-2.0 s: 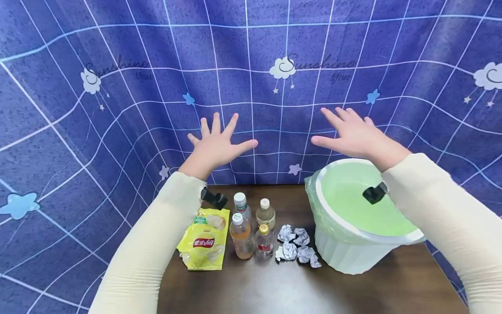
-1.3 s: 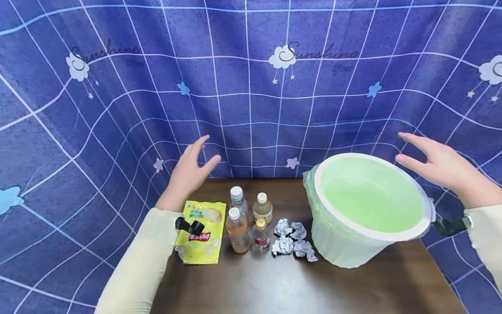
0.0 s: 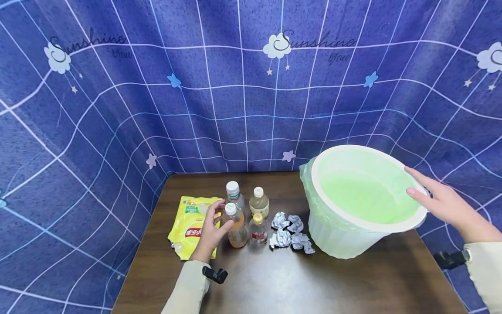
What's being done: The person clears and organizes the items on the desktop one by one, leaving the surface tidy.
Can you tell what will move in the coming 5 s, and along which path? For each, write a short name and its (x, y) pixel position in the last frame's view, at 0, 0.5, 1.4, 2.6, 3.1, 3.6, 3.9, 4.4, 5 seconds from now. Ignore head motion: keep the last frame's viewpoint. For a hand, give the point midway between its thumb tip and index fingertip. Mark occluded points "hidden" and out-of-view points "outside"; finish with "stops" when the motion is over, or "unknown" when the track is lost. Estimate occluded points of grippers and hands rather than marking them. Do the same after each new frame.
orange-labeled plastic bottle with white cap: (235, 227) (235, 226) (227, 210) (239, 164) (258, 140) (294, 125) (322, 129) (354, 153) (357, 201)
left hand: (222, 209) (228, 216) (218, 198) (230, 149) (250, 122) (286, 106) (314, 107) (346, 132) (331, 134)

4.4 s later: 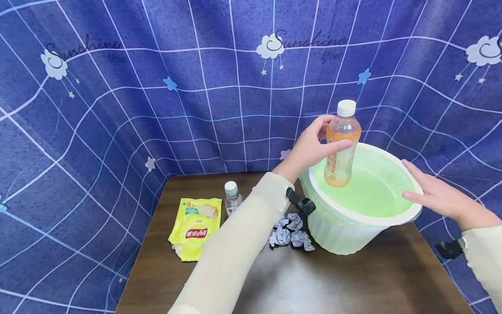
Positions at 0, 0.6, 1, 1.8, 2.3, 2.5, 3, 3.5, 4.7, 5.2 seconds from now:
orange-labeled plastic bottle with white cap: (342, 148) (347, 194) stops
clear tea bottle with horse label and green neck band: (233, 200) (233, 200) (233, 200) (233, 200) (233, 200) (233, 200) (229, 201) (230, 202) (225, 184) (228, 168)
left hand: (339, 129) (324, 131) (285, 127) (220, 156) (218, 176) (221, 181) (225, 189) (227, 196) (220, 174) (224, 156)

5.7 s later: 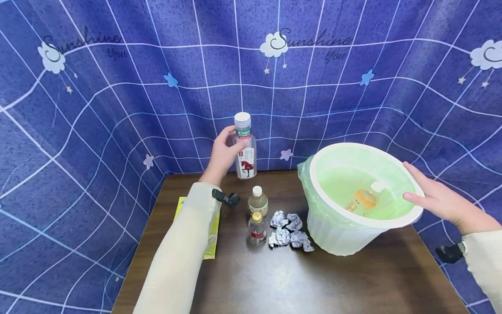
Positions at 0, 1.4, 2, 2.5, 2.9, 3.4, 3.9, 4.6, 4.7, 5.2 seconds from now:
clear tea bottle with horse label and green neck band: (246, 148) (330, 131) (331, 192) stops
left hand: (238, 134) (326, 112) (329, 124) (278, 127) (248, 152) (241, 178) (245, 190) (249, 192) (250, 193) (251, 196)

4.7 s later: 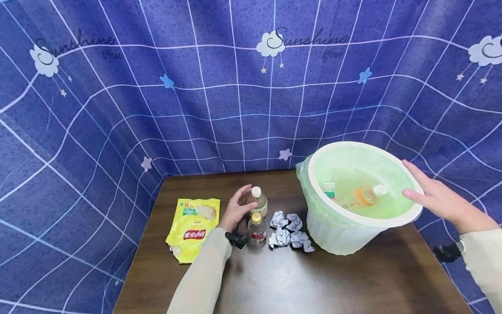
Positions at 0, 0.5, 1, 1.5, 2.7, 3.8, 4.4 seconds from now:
cream-labeled plastic bottle with white cap: (257, 203) (257, 203) (256, 203) (254, 198) (255, 174) (272, 144) (302, 131)
left hand: (248, 194) (250, 197) (248, 197) (246, 189) (247, 159) (263, 125) (289, 108)

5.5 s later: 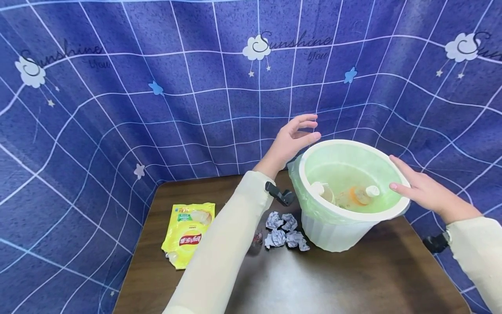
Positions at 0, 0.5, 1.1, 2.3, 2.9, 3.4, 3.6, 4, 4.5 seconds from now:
small cola bottle with yellow cap and red label: (256, 241) (256, 241) (256, 241) (256, 241) (246, 233) (246, 227) (244, 221) (244, 208) (245, 192)
left hand: (312, 125) (263, 144) (235, 188) (247, 219) (247, 224) (244, 215) (243, 208) (241, 196) (242, 179)

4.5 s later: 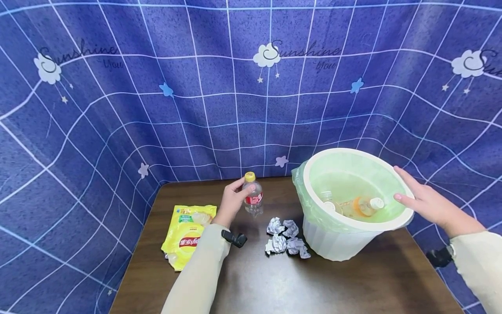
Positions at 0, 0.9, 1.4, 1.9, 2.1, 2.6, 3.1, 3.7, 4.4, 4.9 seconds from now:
small cola bottle with yellow cap and red label: (252, 194) (265, 165) (283, 150) (308, 145) (319, 148) (363, 218) stops
left hand: (247, 182) (260, 148) (280, 131) (306, 125) (319, 129) (334, 138) (306, 136) (269, 168) (266, 202) (270, 227)

